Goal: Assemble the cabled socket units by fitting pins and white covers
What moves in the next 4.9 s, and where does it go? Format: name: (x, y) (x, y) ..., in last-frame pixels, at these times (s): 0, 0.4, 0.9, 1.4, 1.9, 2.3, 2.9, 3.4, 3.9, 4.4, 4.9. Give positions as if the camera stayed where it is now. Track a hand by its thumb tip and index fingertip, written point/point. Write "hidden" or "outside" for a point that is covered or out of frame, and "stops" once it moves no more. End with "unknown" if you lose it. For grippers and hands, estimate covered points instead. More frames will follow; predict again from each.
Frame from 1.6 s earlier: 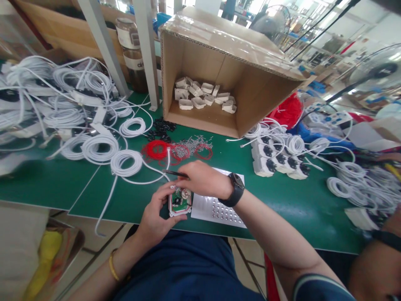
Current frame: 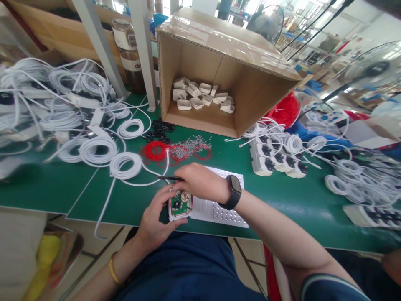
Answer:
white socket unit with coiled cable: (180, 205) (180, 203) (179, 198) (176, 199) (178, 199) (178, 199) (179, 199) (179, 199) stops
black tweezers: (169, 178) (190, 177) (192, 186) (192, 193) (193, 195) (194, 194) (195, 198) (219, 171) (179, 128) (180, 204) (175, 212)
left hand: (182, 218)/(175, 193) (183, 217)/(175, 190) (177, 209)/(169, 184) (171, 199)/(173, 185) (171, 209)/(172, 182) (172, 209)/(172, 182) (173, 210)/(172, 182) (172, 208)/(172, 182) (172, 208)/(172, 181) (175, 210)/(174, 182) (177, 210)/(178, 183)
right hand: (174, 187)/(179, 186) (186, 187)/(184, 190) (187, 190)/(182, 196) (186, 197)/(179, 195) (185, 202)/(179, 193) (186, 199)/(182, 200) (182, 208)/(180, 201) (202, 174)/(198, 178) (185, 138)/(182, 138) (181, 204)/(173, 205) (186, 203)/(176, 202)

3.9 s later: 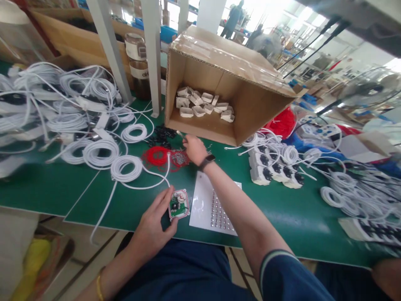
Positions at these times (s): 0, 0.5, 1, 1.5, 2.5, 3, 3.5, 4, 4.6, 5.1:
white socket unit with coiled cable: (179, 204) (179, 206) (181, 204) (183, 207) (188, 202) stops
black tweezers: (182, 135) (180, 211) (175, 219) (255, 206) (244, 189) stops
left hand: (172, 216)/(173, 188) (175, 217)/(176, 189) (176, 218)/(179, 190) (181, 218)/(182, 191) (191, 212)/(186, 189) stops
right hand: (187, 145)/(184, 145) (182, 211)/(174, 212) (186, 211)/(177, 209) (255, 194)/(232, 204) (230, 183)/(229, 187) (233, 184)/(234, 187) (230, 184)/(231, 188) (231, 183)/(232, 188) stops

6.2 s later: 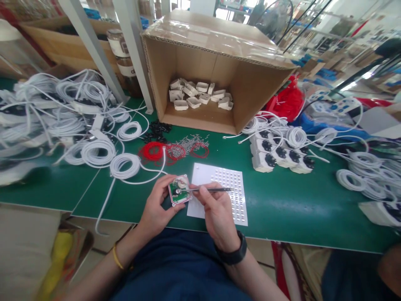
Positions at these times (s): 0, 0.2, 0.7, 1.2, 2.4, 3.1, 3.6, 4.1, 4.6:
black tweezers: (210, 190) (211, 192) (210, 192) (212, 191) (198, 189) (196, 193) (198, 193) (208, 140) hidden
white square plastic cover: hidden hidden hidden hidden hidden hidden hidden (175, 95) (186, 107)
left hand: (182, 204)/(175, 179) (182, 204)/(175, 180) (183, 204)/(172, 178) (181, 205)/(172, 182) (174, 198)/(173, 176) (178, 202)/(172, 175) (181, 200)/(174, 177) unknown
right hand: (200, 187)/(203, 189) (200, 188)/(201, 190) (198, 188)/(199, 191) (199, 187)/(200, 190) (187, 192)/(183, 191) (186, 201)/(183, 194) (188, 196)/(181, 189) (197, 141)/(193, 148) (191, 110)/(189, 117)

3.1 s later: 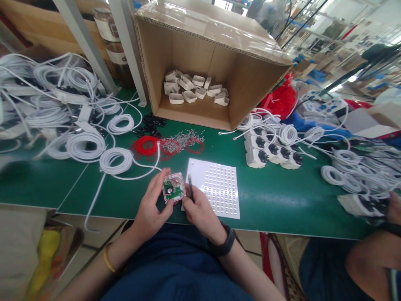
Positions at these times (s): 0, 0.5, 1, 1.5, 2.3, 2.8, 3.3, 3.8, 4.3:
white socket unit with coiled cable: (174, 188) (176, 188) (178, 189) (180, 190) (180, 191) (185, 189) (175, 183) stops
black tweezers: (191, 188) (193, 187) (204, 135) hidden hidden hidden hidden (195, 182) (196, 182)
white square plastic cover: hidden hidden (171, 86) (181, 100) (215, 180) (193, 183) (180, 179) (177, 182) (177, 182)
right hand: (181, 196)/(177, 188) (183, 191)/(175, 184) (193, 135)/(189, 143) (187, 104)/(185, 111) (220, 169)/(204, 171) (195, 181)/(189, 170) unknown

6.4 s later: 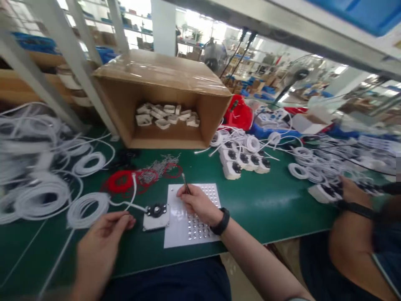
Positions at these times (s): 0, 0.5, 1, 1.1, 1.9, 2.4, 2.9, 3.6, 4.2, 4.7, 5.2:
white socket unit with coiled cable: (156, 217) (155, 217) (155, 220) (156, 220) (155, 220) (155, 220) (155, 220) (153, 221) (153, 221) (184, 219) (313, 180)
black tweezers: (187, 186) (169, 204) (185, 161) (185, 161) (186, 156) (186, 216) (154, 234) (168, 241) (153, 227) (196, 234) hidden
white square plastic cover: (156, 225) (155, 225) (155, 229) (156, 228) (156, 228) (156, 228) (156, 228) (155, 228) (153, 229) (178, 227) (289, 182)
right hand: (183, 194)/(179, 193) (172, 206)/(164, 206) (183, 164)/(180, 165) (184, 157)/(179, 154) (187, 163)/(183, 162) (176, 221)/(174, 218) (173, 232)/(166, 236) (172, 236)/(160, 239) (159, 232)/(153, 204) (178, 243)/(189, 206) (291, 180)/(302, 176)

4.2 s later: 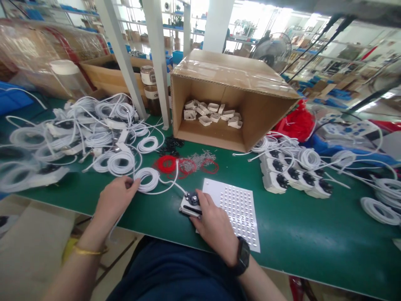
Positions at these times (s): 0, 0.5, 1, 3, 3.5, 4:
white socket unit with coiled cable: (191, 206) (226, 214) outside hidden hidden hidden
black tweezers: (192, 211) (237, 232) hidden hidden hidden hidden
white square plastic cover: (190, 212) (218, 219) (366, 220) hidden hidden hidden
right hand: (195, 217)/(194, 191) (219, 233)/(233, 203) (372, 219)/(393, 219) unknown

